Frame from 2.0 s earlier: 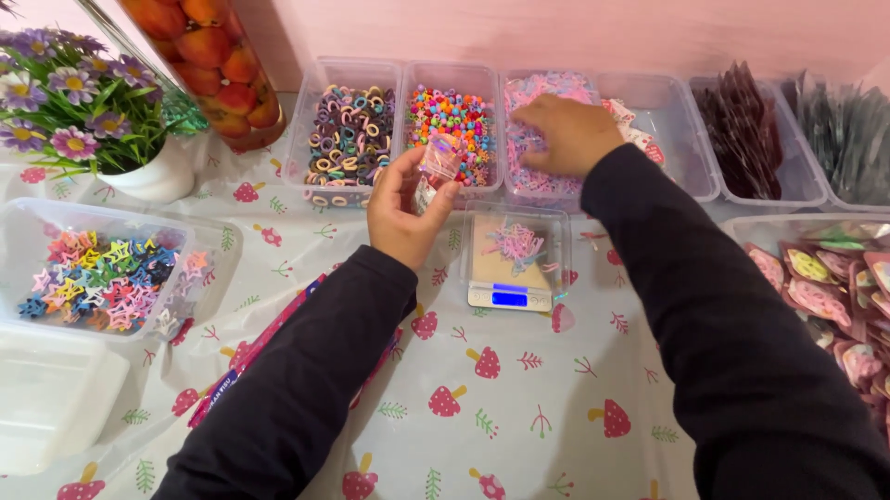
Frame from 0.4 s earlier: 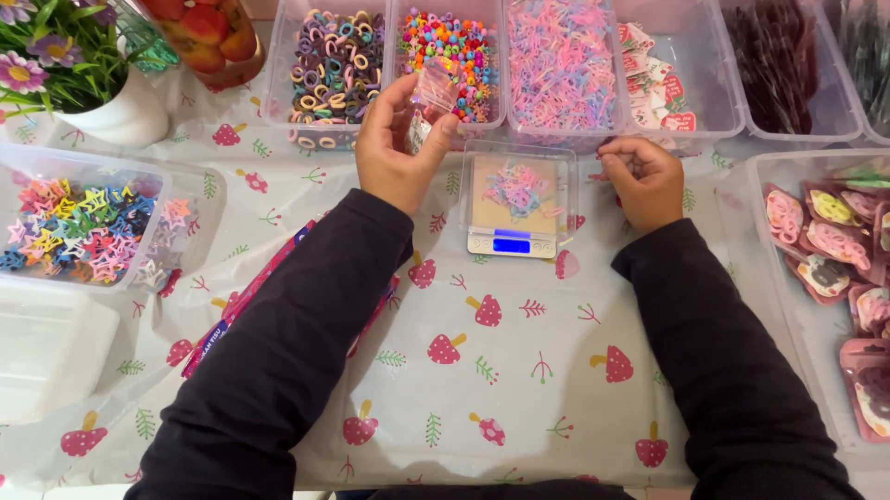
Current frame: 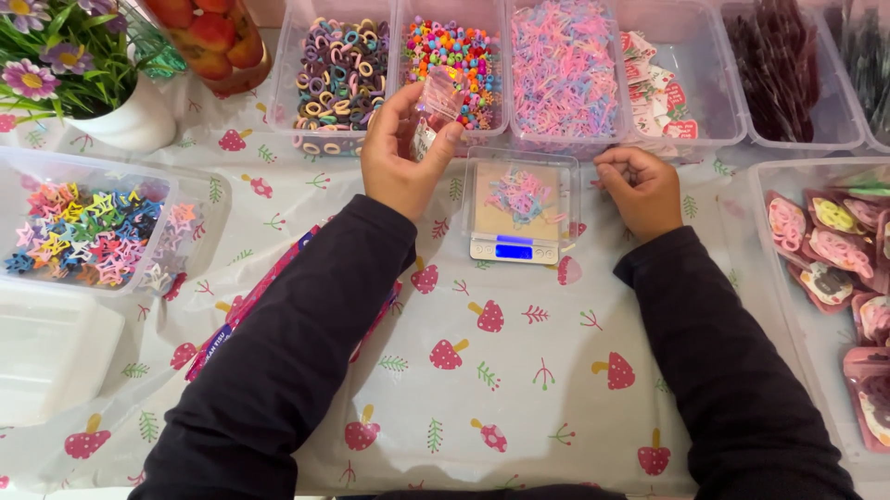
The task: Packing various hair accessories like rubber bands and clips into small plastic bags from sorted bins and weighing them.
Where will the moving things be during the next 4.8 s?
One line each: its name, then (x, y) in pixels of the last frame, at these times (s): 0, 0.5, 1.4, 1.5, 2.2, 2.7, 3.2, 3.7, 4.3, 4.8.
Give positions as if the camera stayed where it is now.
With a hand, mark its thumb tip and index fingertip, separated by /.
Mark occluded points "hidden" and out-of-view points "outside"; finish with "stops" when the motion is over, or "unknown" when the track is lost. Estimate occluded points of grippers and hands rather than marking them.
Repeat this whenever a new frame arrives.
small clear pink plastic bag: (435, 110) (473, 137) (498, 172) (495, 172) (491, 158) (497, 163) (496, 175) stops
bunch of pastel rubber bands: (521, 194) (521, 194) hidden hidden (527, 199) (529, 202) (521, 164) (517, 170) (502, 185) (498, 183)
left hand: (453, 127)/(421, 86) (499, 165)/(468, 104) (509, 195)/(506, 137) (516, 192)/(502, 121) (507, 176)/(493, 125) (507, 186)/(496, 129) (513, 198)/(504, 139) (517, 201)/(505, 138) (517, 199)/(503, 131) (520, 197)/(505, 127)
right hand: (602, 166)/(598, 162) (606, 163)/(602, 155) (503, 204)/(490, 190) (513, 191)/(500, 151) (525, 216)/(516, 180) (537, 190)/(533, 183) (530, 172)/(516, 153) (527, 163)/(529, 150) (553, 183)/(523, 82) (550, 197)/(516, 96)

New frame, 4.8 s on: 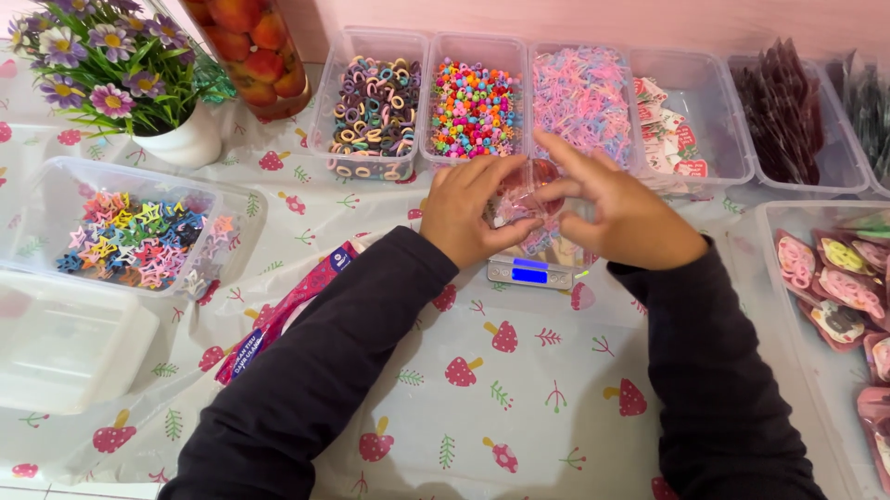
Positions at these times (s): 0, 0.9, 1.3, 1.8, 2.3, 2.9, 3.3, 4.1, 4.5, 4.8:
small clear pink plastic bag: (520, 199) (505, 174) (500, 170) (503, 174) (520, 191) (516, 203) (520, 199) stops
bunch of pastel rubber bands: (517, 208) (500, 185) (493, 182) (496, 186) (510, 201) (512, 211) stops
left hand: (537, 222)/(526, 158) (525, 200)/(501, 140) (524, 196)/(495, 137) (526, 198)/(498, 138) (532, 221)/(518, 157) (534, 229)/(523, 167) (536, 228)/(523, 165) stops
right hand: (566, 224)/(537, 131) (573, 184)/(562, 146) (523, 252)/(507, 221) (530, 236)/(528, 226) (569, 180)/(564, 168) (544, 192)/(536, 186) (556, 190)/(558, 175) (554, 221)/(523, 177) (563, 230)/(524, 159) (565, 209)/(541, 131)

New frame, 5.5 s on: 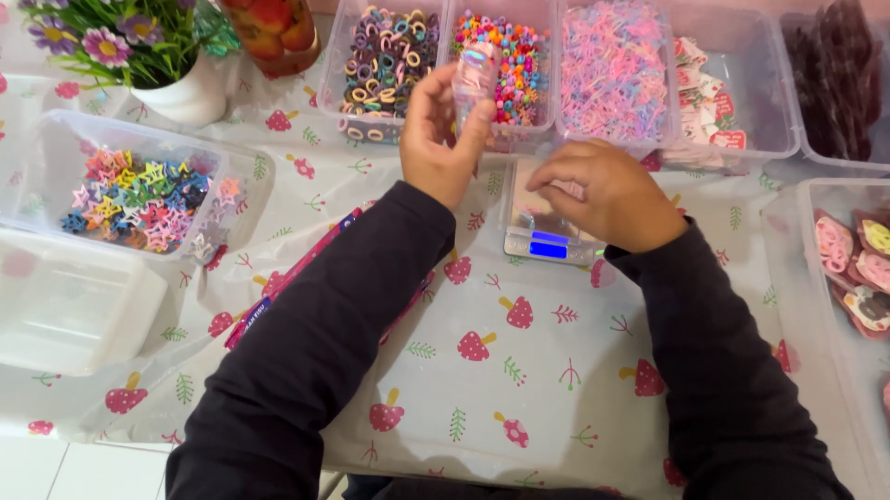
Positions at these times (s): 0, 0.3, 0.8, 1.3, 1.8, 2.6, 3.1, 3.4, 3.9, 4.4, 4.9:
small clear pink plastic bag: (474, 83) (440, 66) (468, 94) (529, 144) (534, 152) (534, 147) (534, 146) (532, 142) (543, 158) (545, 169) (545, 170)
bunch of pastel rubber bands: (473, 94) (470, 99) (466, 106) (516, 162) hidden hidden hidden (525, 154) (531, 171) (536, 179) (536, 179)
left hand: (486, 107)/(459, 73) (455, 88)/(431, 59) (487, 110)/(452, 67) (554, 175)/(528, 107) (545, 173)/(535, 126) (547, 165)/(536, 126) (544, 164)/(535, 130) (547, 163)/(532, 118) (554, 184)/(543, 125) (561, 197)/(548, 134) (563, 197)/(548, 135)
right hand: (539, 192)/(531, 191) (469, 223)/(459, 238) (491, 251)/(494, 258) (568, 129)/(553, 134) (590, 226)/(563, 181) (584, 216)/(546, 182) (597, 232)/(552, 210) (579, 218)/(571, 216) (608, 152)/(594, 139) (577, 161)/(569, 152) (578, 159)/(578, 143)

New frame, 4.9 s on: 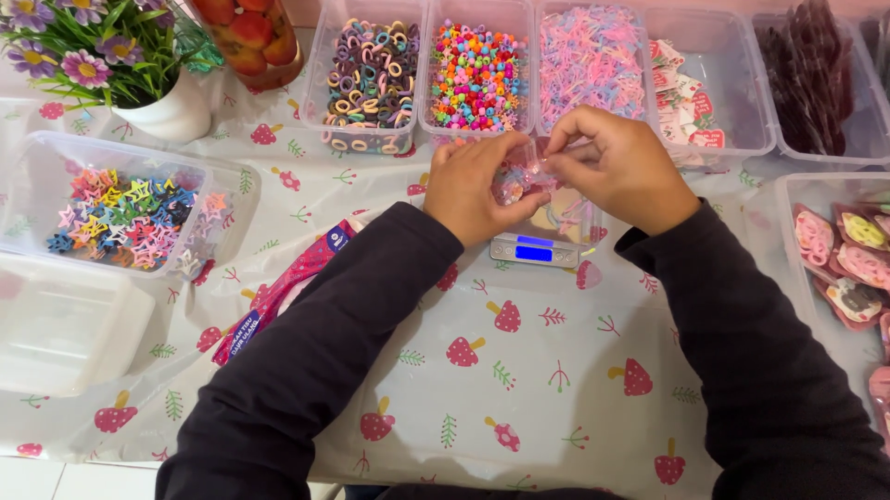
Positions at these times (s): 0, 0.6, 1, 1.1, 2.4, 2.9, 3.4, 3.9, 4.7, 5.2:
small clear pink plastic bag: (524, 172) (525, 170) (528, 186) (527, 186) (539, 186) (539, 194) (539, 183) (522, 152) stops
bunch of pastel rubber bands: (516, 182) (518, 180) (521, 193) (520, 193) (525, 198) (524, 207) (525, 195) (510, 165) stops
left hand: (543, 199)/(526, 138) (541, 201)/(526, 137) (548, 209)/(541, 144) (549, 209)/(542, 145) (562, 214)/(547, 152) (563, 221)/(555, 165) (558, 213)/(546, 146) (539, 184)/(510, 116) stops
right hand: (554, 161)/(554, 145) (560, 186)/(558, 181) (558, 177)/(556, 173) (556, 180)/(541, 184) (589, 214)/(550, 199) (555, 226)/(554, 218) (605, 208)/(561, 200) (582, 197)/(567, 178) (559, 220)/(560, 212) (592, 200)/(585, 198)

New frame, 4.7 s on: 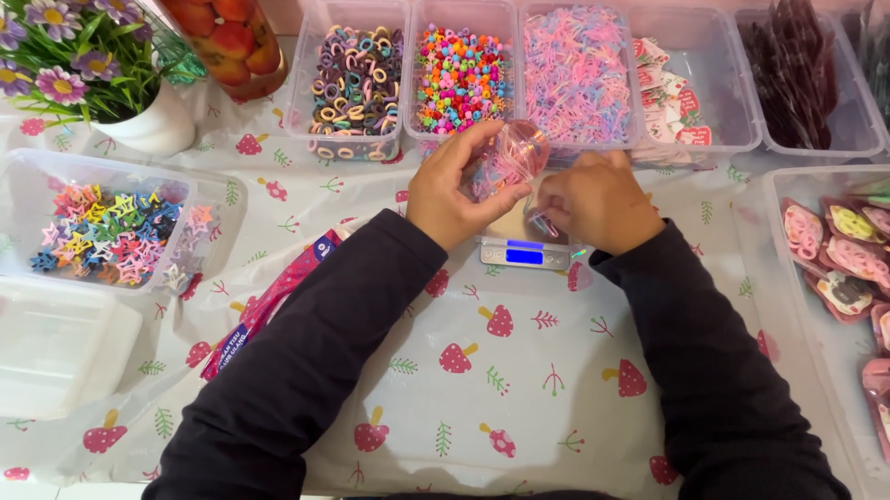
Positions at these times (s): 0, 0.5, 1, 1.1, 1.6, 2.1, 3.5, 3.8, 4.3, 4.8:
small clear pink plastic bag: (509, 160) (508, 159) (508, 159) (508, 159) (501, 165) (504, 165) (529, 186) (528, 178) (526, 194) (509, 158)
bunch of pastel rubber bands: (499, 174) (497, 174) (498, 174) (499, 173) (493, 177) (495, 177) (520, 194) (516, 189) (515, 196) (498, 173)
left hand: (526, 192)/(499, 124) (526, 194)/(499, 125) (526, 193)/(497, 125) (527, 191)/(497, 126) (522, 186)/(494, 143) (522, 186)/(496, 135) (541, 214)/(526, 152) (542, 206)/(525, 144) (543, 214)/(528, 157) (527, 186)/(499, 129)
right hand: (549, 221)/(550, 213) (582, 200)/(575, 199) (580, 208)/(573, 183) (574, 218)/(565, 193) (572, 190)/(570, 191) (536, 230)/(523, 201) (574, 163)/(566, 158) (590, 174)/(585, 161) (551, 228)/(511, 139) (563, 223)/(577, 195)

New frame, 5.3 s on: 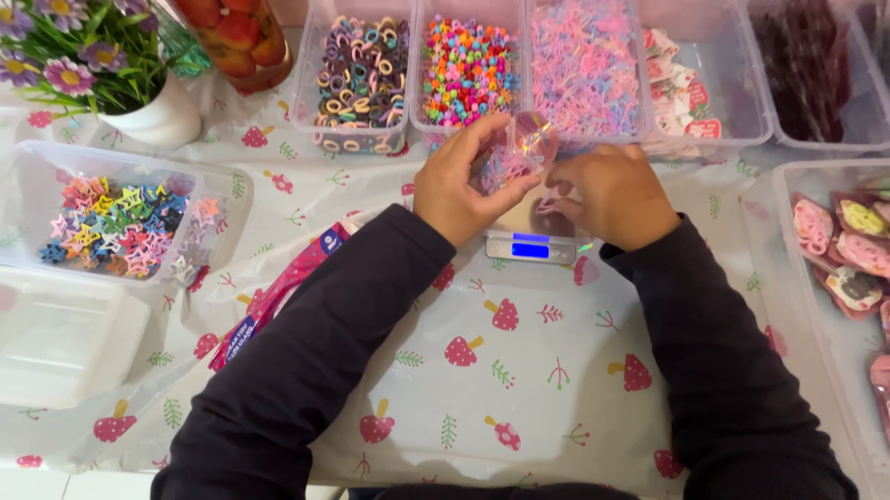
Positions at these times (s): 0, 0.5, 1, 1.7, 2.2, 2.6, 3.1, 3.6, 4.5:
small clear pink plastic bag: (517, 153) (517, 153) (517, 153) (517, 153) (534, 181) (532, 170) (516, 153) (531, 172) (546, 194)
bunch of pastel rubber bands: (506, 168) (505, 168) (506, 167) (506, 168) (526, 188) (523, 181) (506, 167) (522, 182) (534, 202)
left hand: (534, 182)/(504, 118) (534, 181)/(507, 116) (534, 182)/(506, 119) (536, 182)/(509, 117) (555, 206)/(543, 143) (551, 198)/(532, 136) (536, 182)/(505, 120) (550, 201)/(533, 135) (565, 219)/(551, 158)
right hand: (559, 207)/(555, 190) (548, 207)/(554, 196) (545, 201)/(549, 191) (542, 196)/(553, 197) (563, 178)/(555, 176) (589, 161)/(571, 153) (554, 213)/(555, 209) (569, 157)/(570, 166) (578, 231)/(543, 132)

